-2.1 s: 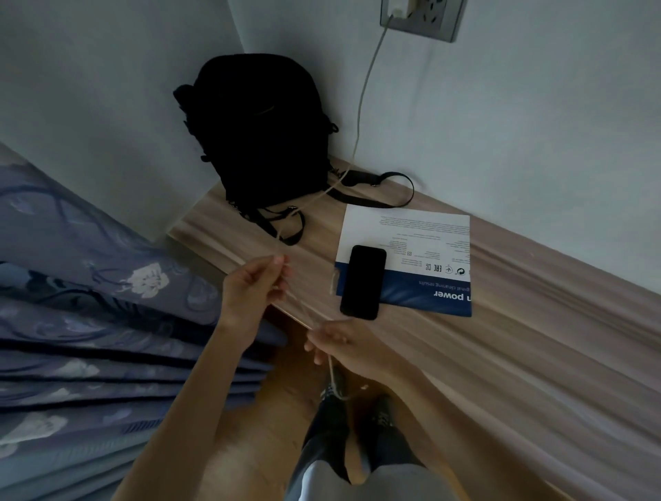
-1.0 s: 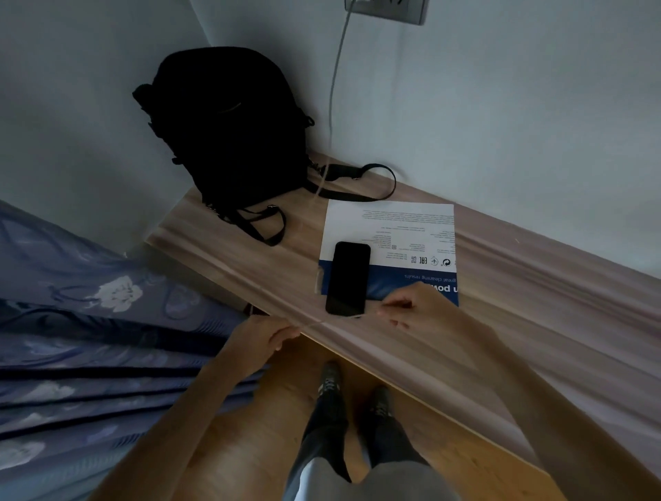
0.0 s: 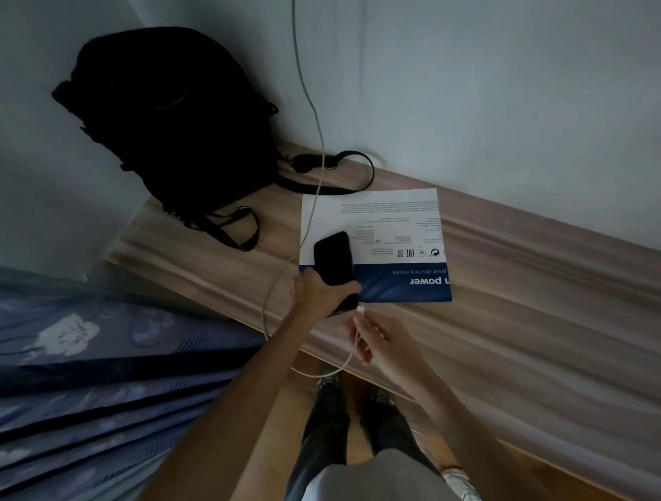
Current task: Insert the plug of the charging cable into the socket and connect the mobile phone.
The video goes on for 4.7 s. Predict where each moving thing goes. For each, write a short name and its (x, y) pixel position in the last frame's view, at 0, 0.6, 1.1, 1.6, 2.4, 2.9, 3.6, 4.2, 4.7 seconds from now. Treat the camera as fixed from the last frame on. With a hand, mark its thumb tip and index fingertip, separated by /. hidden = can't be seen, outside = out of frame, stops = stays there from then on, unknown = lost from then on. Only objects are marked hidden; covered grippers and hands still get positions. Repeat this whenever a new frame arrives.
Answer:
black smartphone: (337, 273) (340, 271) (342, 273) (343, 275) (344, 276) (343, 276) (343, 283) (336, 292) (331, 291)
white charging cable: (294, 255) (302, 257) (314, 256) (317, 252) (319, 258) (320, 264) (327, 243) (294, 260) (290, 251)
left hand: (359, 287)/(322, 277) (362, 269)/(337, 283) (366, 272)/(339, 279) (370, 274)/(333, 275) (370, 274)/(335, 278) (364, 269)/(344, 285) (369, 284)/(339, 285) (362, 316)/(319, 296) (351, 311)/(311, 290)
right hand: (355, 318)/(343, 334) (346, 310)/(342, 327) (348, 308)/(341, 330) (353, 309)/(346, 328) (352, 314)/(347, 333) (355, 306)/(353, 334) (351, 321)/(347, 346) (347, 331)/(349, 335) (371, 318)/(368, 320)

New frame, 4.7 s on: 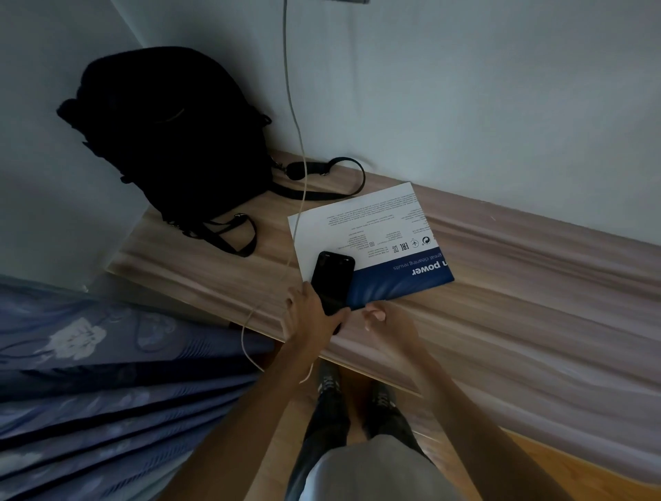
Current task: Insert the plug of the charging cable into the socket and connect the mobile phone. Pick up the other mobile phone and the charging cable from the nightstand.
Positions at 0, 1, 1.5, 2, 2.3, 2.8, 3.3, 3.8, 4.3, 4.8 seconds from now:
black smartphone: (329, 289) (329, 310) (329, 310) (329, 310) (329, 310) hidden hidden hidden hidden hidden
left hand: (349, 308)/(310, 290) (280, 317)/(272, 282) outside/(272, 342) unknown
right hand: (369, 313)/(366, 316) (392, 349)/(402, 304) unknown

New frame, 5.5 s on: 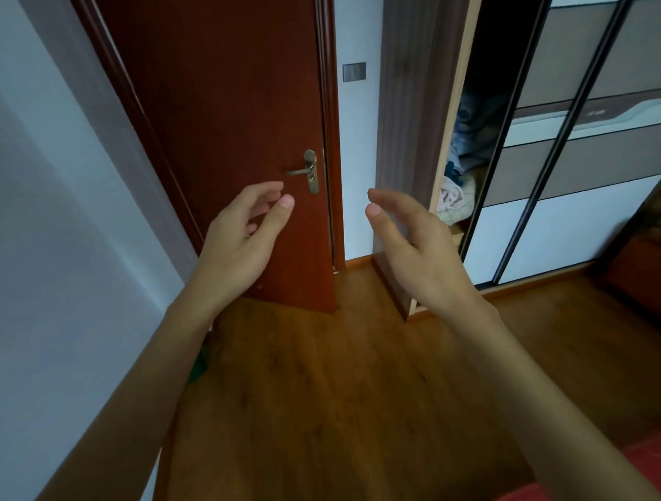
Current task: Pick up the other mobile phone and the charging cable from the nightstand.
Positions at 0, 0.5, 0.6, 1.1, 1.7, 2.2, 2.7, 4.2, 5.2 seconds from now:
left hand: (287, 196)/(285, 179) (437, 134)/(433, 129) (477, 124)/(474, 119) (565, 112)/(566, 108) (619, 85)/(619, 88) outside outside outside outside
right hand: (374, 202)/(367, 186) (493, 134)/(487, 129) (528, 126)/(523, 121) (614, 114)/(615, 112) outside outside outside outside outside

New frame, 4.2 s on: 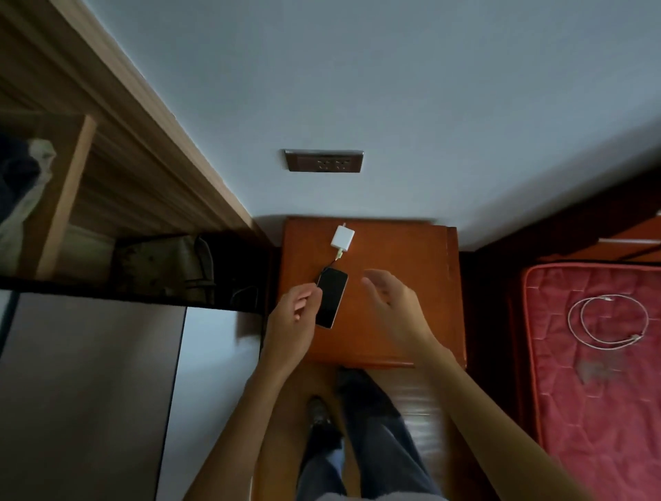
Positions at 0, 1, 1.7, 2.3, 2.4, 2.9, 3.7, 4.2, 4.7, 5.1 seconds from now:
smartphone in gray case: (329, 297) (329, 298) (325, 305) (294, 311) (292, 314) (282, 320) (244, 225) hidden hidden hidden
black cable with white charger: (333, 260) (333, 260) (333, 260) (302, 271) (301, 275) (280, 254) hidden hidden hidden hidden
left hand: (318, 289)/(317, 281) (317, 297)/(317, 290) (321, 285)/(328, 285) (274, 297)/(294, 291) (270, 300)/(291, 293) (250, 293)/(282, 291) (149, 139)/(265, 145) unknown
right hand: (364, 279)/(363, 268) (339, 296)/(339, 290) (340, 288)/(330, 294) (323, 284)/(315, 271) (322, 284)/(321, 277) (317, 274)/(320, 272) (329, 243)/(358, 274) (286, 259)/(299, 167) (168, 293)/(180, 293) (258, 340)/(307, 361)

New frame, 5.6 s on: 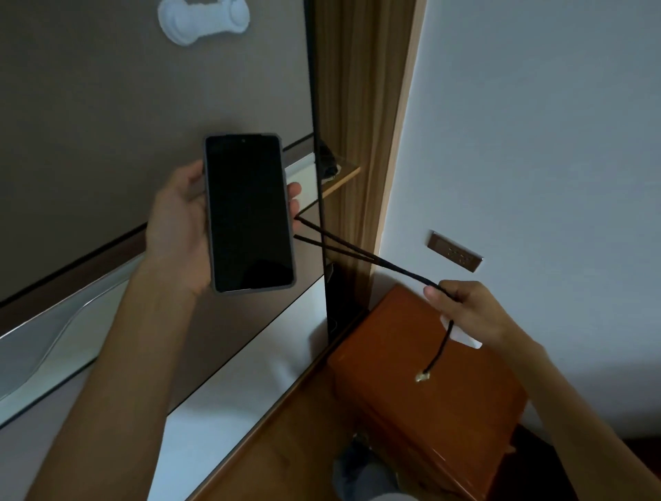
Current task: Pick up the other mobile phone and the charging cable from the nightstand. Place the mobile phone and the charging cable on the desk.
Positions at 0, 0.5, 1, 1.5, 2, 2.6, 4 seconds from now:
smartphone in gray case: (249, 213) (269, 244) (201, 334) outside hidden hidden hidden
black cable with white charger: (413, 276) (400, 284) (266, 318) outside outside hidden hidden
left hand: (213, 165)/(261, 169) (237, 186)/(291, 202) (147, 273)/(231, 293) outside unknown
right hand: (425, 289)/(449, 315) (415, 228)/(439, 272) (239, 251)/(232, 243) outside unknown

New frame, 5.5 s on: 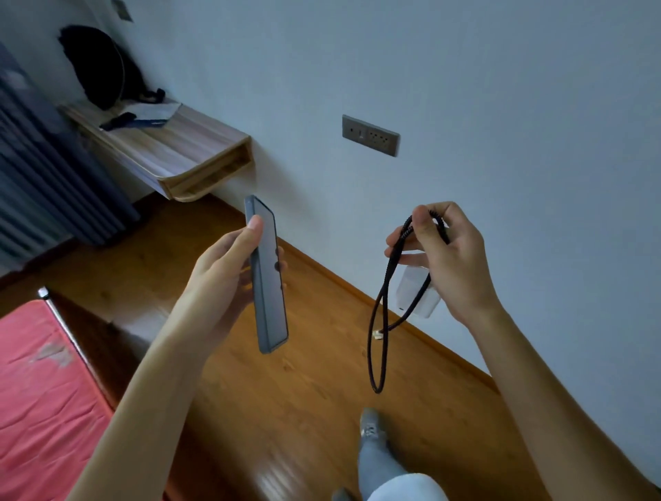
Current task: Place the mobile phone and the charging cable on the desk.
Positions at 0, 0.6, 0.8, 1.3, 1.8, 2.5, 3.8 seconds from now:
smartphone in gray case: (268, 274) (235, 147) (220, 136) (150, 102) (73, 89) (47, 76) (123, 125)
black cable with white charger: (398, 294) (320, 143) (300, 130) (218, 96) (137, 88) (97, 74) (129, 138)
left hand: (261, 225)/(273, 232) (226, 106)/(230, 126) (209, 98)/(212, 119) (134, 67)/(150, 89) (57, 61)/(83, 80) (30, 47)/(60, 73) (121, 121)/(123, 122)
right hand: (418, 208)/(412, 221) (319, 83)/(319, 101) (296, 76)/(296, 90) (207, 46)/(212, 61) (124, 44)/(132, 59) (81, 40)/(91, 53) (133, 123)/(129, 123)

